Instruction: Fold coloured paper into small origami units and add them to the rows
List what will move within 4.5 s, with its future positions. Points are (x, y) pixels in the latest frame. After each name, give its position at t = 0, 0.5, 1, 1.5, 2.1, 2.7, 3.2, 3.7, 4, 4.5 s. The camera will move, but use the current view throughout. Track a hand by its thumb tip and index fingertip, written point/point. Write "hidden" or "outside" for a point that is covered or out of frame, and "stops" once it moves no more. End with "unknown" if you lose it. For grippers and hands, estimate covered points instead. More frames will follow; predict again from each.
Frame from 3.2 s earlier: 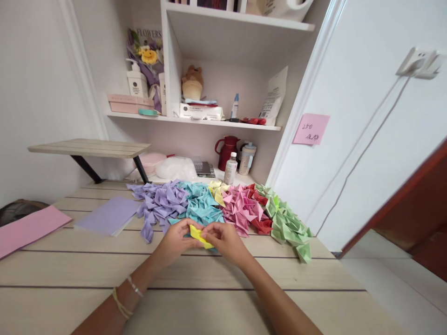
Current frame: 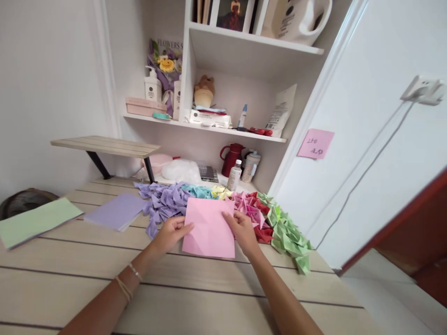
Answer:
pink paper sheet: (209, 227) (215, 223) (211, 215) (211, 211) (205, 216) (211, 215) (212, 223) (210, 216) (213, 229) (216, 230)
left hand: (195, 224)/(197, 225) (194, 220)/(195, 225) (192, 216)/(191, 220) (191, 215)/(180, 211) (202, 234)/(201, 223) (203, 228)/(201, 220) (205, 234)/(204, 220) (202, 227)/(201, 221) (204, 229)/(201, 223) (204, 229)/(205, 229)
right hand: (227, 215)/(223, 220) (231, 219)/(232, 232) (228, 220)/(226, 224) (227, 222)/(231, 222) (214, 236)/(212, 228) (215, 230)/(216, 227) (217, 240)/(215, 219) (220, 234)/(219, 221) (218, 228)/(215, 228) (219, 230)/(218, 234)

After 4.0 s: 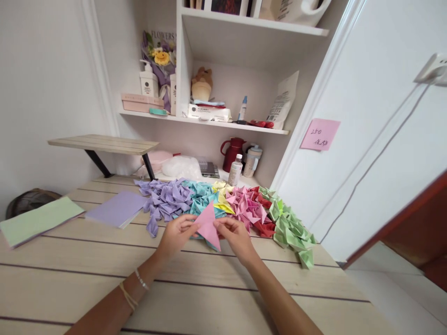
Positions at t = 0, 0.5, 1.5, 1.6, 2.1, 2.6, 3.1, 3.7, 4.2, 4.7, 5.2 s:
pink paper sheet: (208, 225) (211, 227) (213, 230) (213, 230) (212, 233) (212, 232) (213, 235) (205, 235) (211, 231) (209, 227) (209, 227)
left hand: (202, 226)/(200, 219) (202, 226)/(203, 226) (203, 227)/(204, 228) (202, 227)/(204, 228) (203, 228)/(204, 229) (203, 227)/(204, 228) (203, 226)/(204, 227) (199, 224)/(198, 223) (205, 238)/(207, 225) (198, 227)/(200, 222) (200, 224)/(198, 222)
right hand: (216, 225)/(213, 225) (217, 226)/(216, 230) (218, 227)/(216, 216) (219, 227)/(213, 218) (215, 231)/(212, 220) (217, 225)/(212, 218) (219, 237)/(212, 224) (216, 237)/(211, 231) (217, 227)/(217, 227) (220, 221)/(218, 224) (219, 221)/(220, 220)

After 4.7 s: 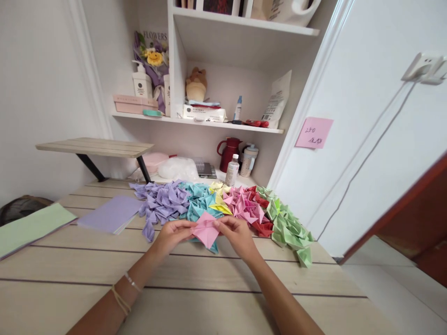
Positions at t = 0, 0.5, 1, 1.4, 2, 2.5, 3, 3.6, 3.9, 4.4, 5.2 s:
right hand: (216, 224)/(214, 226) (216, 223)/(217, 222) (211, 232)/(209, 218) (207, 235)/(204, 225) (213, 231)/(209, 220) (212, 226)/(211, 228) (208, 235)/(205, 227) (213, 227)/(212, 215) (212, 229)/(212, 212) (209, 230)/(207, 221) (207, 235)/(207, 220)

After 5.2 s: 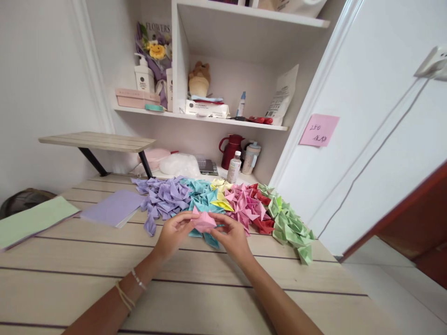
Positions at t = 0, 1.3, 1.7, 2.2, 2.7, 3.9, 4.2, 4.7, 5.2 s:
pink paper sheet: (204, 221) (204, 229) (204, 226) (204, 227) (205, 226) (198, 226) (200, 229) (201, 236) (207, 226)
left hand: (198, 223)/(199, 219) (199, 226)/(197, 221) (204, 233)/(206, 225) (202, 229)/(205, 220) (203, 230)/(202, 226) (193, 218)/(192, 218) (195, 223)/(197, 223) (200, 228)/(202, 232) (197, 221)/(200, 216)
right hand: (209, 230)/(208, 215) (208, 232)/(213, 225) (209, 230)/(207, 224) (212, 229)/(205, 222) (210, 228)/(211, 226) (208, 230)/(209, 227) (207, 230)/(206, 225) (206, 235)/(204, 232) (210, 228)/(208, 232)

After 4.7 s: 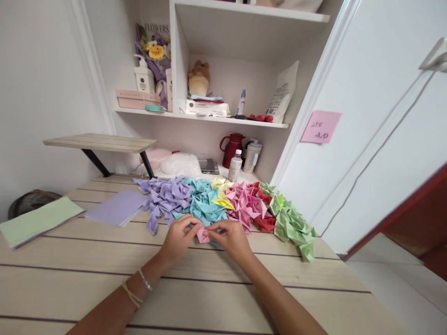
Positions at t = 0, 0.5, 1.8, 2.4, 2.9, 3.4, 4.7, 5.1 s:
pink paper sheet: (203, 234) (208, 224) (239, 199) hidden hidden hidden hidden hidden
light green paper sheet: (41, 221) (41, 221) (41, 221) (41, 221) (33, 222) (154, 211) (199, 208) (198, 212)
left hand: (201, 226)/(203, 230) (198, 219)/(201, 214) (198, 218)/(205, 222) (207, 230)/(205, 229) (209, 242)/(208, 239) (202, 228)/(203, 217) (199, 226)/(198, 210) (200, 226)/(198, 223)
right hand: (207, 233)/(205, 230) (211, 226)/(209, 230) (238, 208)/(244, 195) (82, 231)/(72, 227) (48, 225)/(49, 224) (173, 209)/(164, 206) (211, 233)/(214, 205) (211, 226)/(211, 225)

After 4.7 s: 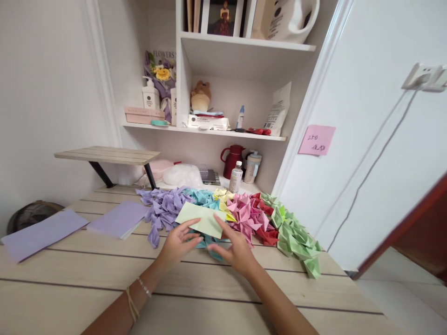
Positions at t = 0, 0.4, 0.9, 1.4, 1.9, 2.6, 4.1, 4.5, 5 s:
light green paper sheet: (201, 220) (200, 224) (202, 223) (205, 236) (211, 227) (210, 237) (210, 232) (208, 234) (207, 236)
left hand: (202, 239)/(200, 222) (202, 239)/(200, 236) (199, 231)/(185, 210) (202, 236)/(204, 228) (201, 237)/(200, 234) (201, 233)/(200, 228) (203, 240)/(202, 229) (201, 239)/(200, 229) (200, 232)/(197, 228)
right hand: (213, 246)/(216, 217) (214, 238)/(213, 237) (213, 236)/(216, 229) (215, 247)/(213, 222) (219, 235)/(226, 231) (214, 240)/(220, 229) (219, 235)/(218, 229) (221, 235)/(220, 235) (220, 233)/(218, 231)

